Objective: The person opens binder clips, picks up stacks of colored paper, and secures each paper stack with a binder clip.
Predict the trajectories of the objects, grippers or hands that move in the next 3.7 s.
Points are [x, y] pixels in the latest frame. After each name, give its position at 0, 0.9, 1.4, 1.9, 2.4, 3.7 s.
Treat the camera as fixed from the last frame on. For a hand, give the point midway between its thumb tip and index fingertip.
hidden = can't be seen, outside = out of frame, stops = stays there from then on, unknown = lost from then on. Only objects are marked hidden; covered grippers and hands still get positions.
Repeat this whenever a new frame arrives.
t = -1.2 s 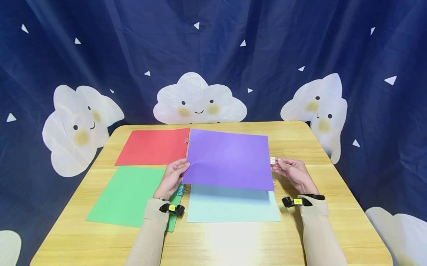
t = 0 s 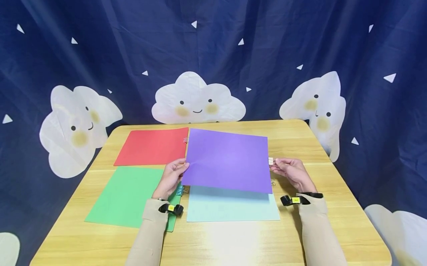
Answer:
purple paper stack: [228, 160] [229, 161] [229, 154] [228, 147] [226, 137] [224, 145]
yellow binder clip: [271, 161] [268, 159] [267, 149] [266, 139] [262, 127] [253, 136]
left hand: [187, 163] [189, 164] [189, 161] [187, 152] [187, 140] [193, 147]
right hand: [273, 162] [271, 159] [267, 157] [265, 149] [261, 135] [252, 142]

